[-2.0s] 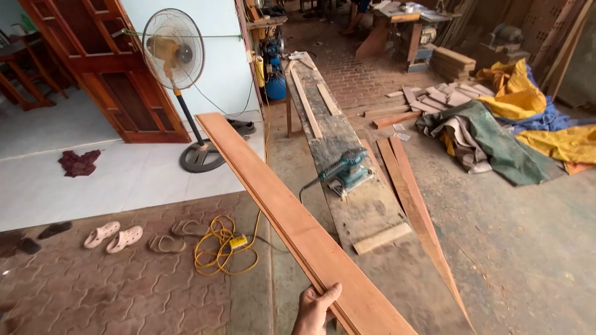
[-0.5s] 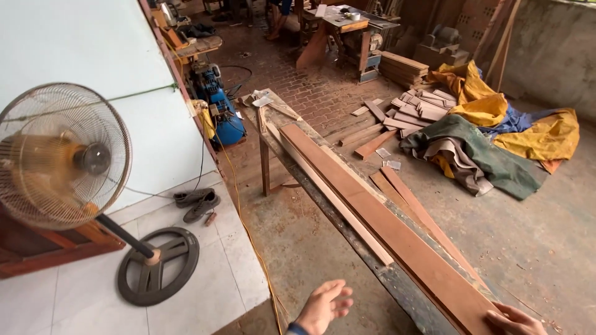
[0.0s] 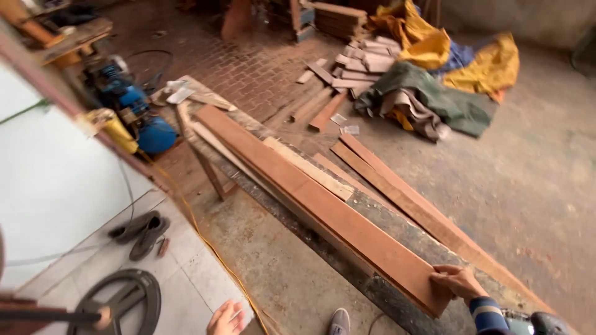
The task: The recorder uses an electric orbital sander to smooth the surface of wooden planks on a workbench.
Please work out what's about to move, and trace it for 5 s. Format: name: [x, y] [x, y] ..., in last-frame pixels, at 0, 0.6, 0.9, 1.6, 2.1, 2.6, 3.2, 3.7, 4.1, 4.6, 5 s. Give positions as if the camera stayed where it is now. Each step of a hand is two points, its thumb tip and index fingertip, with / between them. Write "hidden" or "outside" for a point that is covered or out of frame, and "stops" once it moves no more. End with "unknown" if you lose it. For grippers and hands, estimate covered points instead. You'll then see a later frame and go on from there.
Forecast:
wide reddish-brown wooden plank: [300, 191] [288, 196] [273, 193] stops
teal and black electric sander: [531, 326] [531, 326] outside outside [496, 310] [408, 255] [331, 207] [369, 235] [465, 295] [424, 289] [415, 275]
left hand: [235, 301]/[237, 299] [306, 209]/[301, 190] [302, 224]/[297, 198] outside/[573, 319] [498, 282]/[473, 290] [405, 227]/[396, 240] [331, 186]/[324, 200] [367, 202]/[361, 217] [447, 254]/[443, 274] [410, 255]/[405, 274] [401, 240]/[395, 258]
right hand: [434, 270]/[434, 268] [414, 298]/[430, 270] outside outside outside/[504, 330] [416, 282]/[419, 264] [341, 229]/[351, 225] [375, 259]/[385, 249] [468, 325]/[480, 316] [425, 316]/[433, 288] [417, 303]/[429, 289]

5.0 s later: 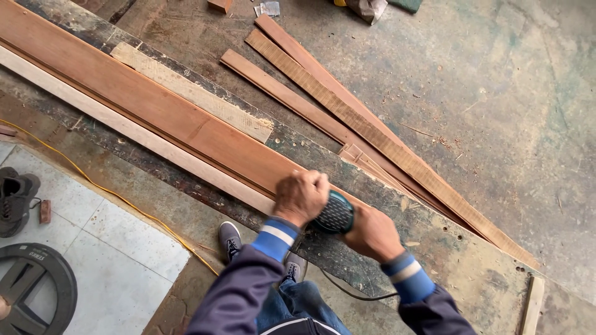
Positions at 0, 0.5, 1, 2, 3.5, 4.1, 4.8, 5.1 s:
teal and black electric sander: [332, 212] [398, 224] [289, 168] [117, 84] [389, 236] [263, 185] [117, 103] [123, 106]
left hand: [321, 173]/[315, 193] [389, 184]/[384, 196] [270, 126]/[272, 141] [77, 33]/[92, 56] [377, 191]/[369, 208] [242, 143]/[242, 163] [82, 57]/[95, 84] [88, 60]/[99, 88]
right hand: [335, 233]/[349, 216] [397, 246]/[409, 231] [298, 190]/[313, 174] [136, 108]/[154, 97] [385, 255]/[398, 240] [271, 205]/[285, 182] [135, 124]/[154, 112] [135, 127]/[154, 112]

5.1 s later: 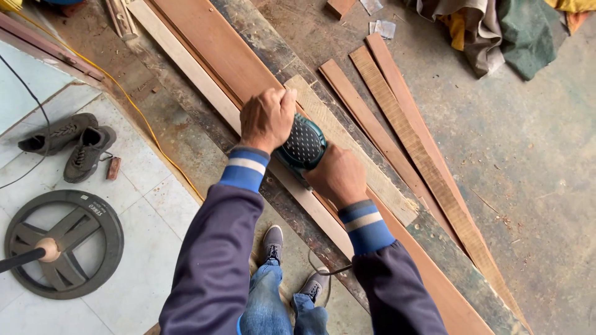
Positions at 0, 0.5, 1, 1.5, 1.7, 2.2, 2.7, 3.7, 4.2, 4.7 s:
teal and black electric sander: [301, 142] [397, 244] outside [501, 322] [463, 277] [404, 222] [505, 323] [433, 281] outside [476, 295]
left hand: [291, 89]/[284, 115] [396, 197]/[386, 214] [515, 307]/[495, 313] [517, 287]/[498, 295] [471, 239]/[455, 252] [414, 182]/[400, 198] [518, 284]/[500, 293] [442, 244]/[427, 256] [536, 333]/outside [487, 257]/[471, 268]
right hand: [307, 168]/[325, 156] [395, 266]/[414, 248] outside outside/[503, 331] [456, 298]/[472, 285] [408, 248]/[423, 233] outside/[503, 333] [433, 300]/[444, 278] outside [467, 316]/[481, 307]

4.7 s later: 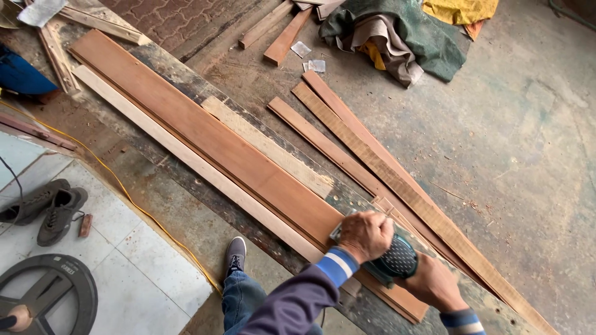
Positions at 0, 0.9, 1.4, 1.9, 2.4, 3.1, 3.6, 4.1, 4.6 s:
teal and black electric sander: [393, 256] [197, 114] [196, 121] [239, 149] [269, 173] [293, 196] [318, 216] [397, 271] [439, 317]
left hand: [386, 218]/[380, 232] [182, 74]/[181, 96] [181, 81]/[182, 103] [227, 111]/[225, 127] [260, 136]/[259, 147] [287, 158]/[284, 168] [314, 179]/[309, 188] [392, 233]/[386, 242] [432, 277]/[423, 291]
right hand: [393, 279]/[407, 269] [205, 133]/[226, 129] [205, 139]/[222, 134] [247, 172]/[262, 162] [276, 195]/[289, 185] [299, 218]/[312, 209] [324, 241]/[336, 226] [399, 296]/[410, 280] outside/[446, 325]

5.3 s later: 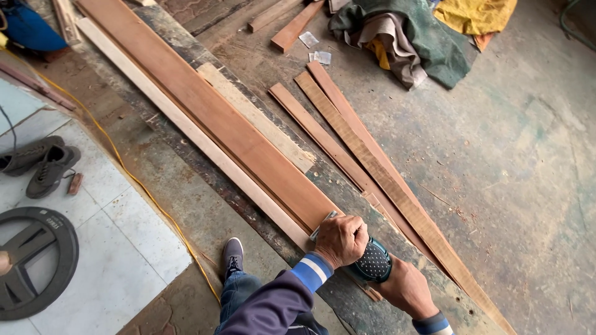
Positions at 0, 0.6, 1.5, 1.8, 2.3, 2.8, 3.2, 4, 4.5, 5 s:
teal and black electric sander: [369, 260] [323, 218] [293, 183] [274, 166] [255, 145] [238, 127] [223, 113] [218, 111] [245, 136] [280, 170]
left hand: [363, 222]/[357, 231] [313, 181]/[309, 189] [281, 146]/[280, 153] [261, 130]/[260, 138] [243, 109]/[242, 117] [226, 91]/[226, 100] [211, 76]/[211, 86] [207, 73]/[206, 83] [236, 100]/[236, 108] [273, 134]/[270, 142]
right hand: [368, 281]/[381, 264] [327, 241]/[342, 224] [297, 205]/[313, 193] [278, 188]/[294, 178] [260, 168]/[275, 156] [245, 150]/[261, 140] [230, 136]/[245, 126] [225, 134]/[241, 125] [250, 159]/[265, 149] [283, 193]/[299, 180]

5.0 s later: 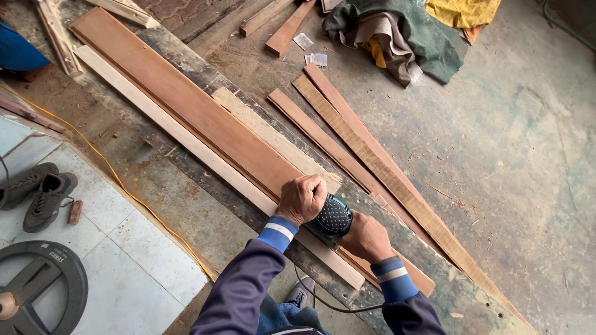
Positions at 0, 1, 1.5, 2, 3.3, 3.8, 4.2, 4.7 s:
teal and black electric sander: [331, 215] [444, 291] [440, 304] [414, 291] [303, 208] [290, 204] [338, 239] [392, 291]
left hand: [323, 181]/[319, 188] [440, 253]/[434, 260] [440, 267]/[429, 278] [412, 254]/[400, 265] [298, 174]/[291, 186] [283, 168]/[281, 179] [330, 200]/[327, 210] [389, 253]/[373, 267]
right hand: [335, 238]/[346, 222] [439, 312]/[448, 300] [440, 324]/[448, 311] [412, 312]/[420, 278] [318, 233]/[322, 219] [308, 227]/[311, 221] [354, 265]/[355, 255] [409, 321]/[409, 303]

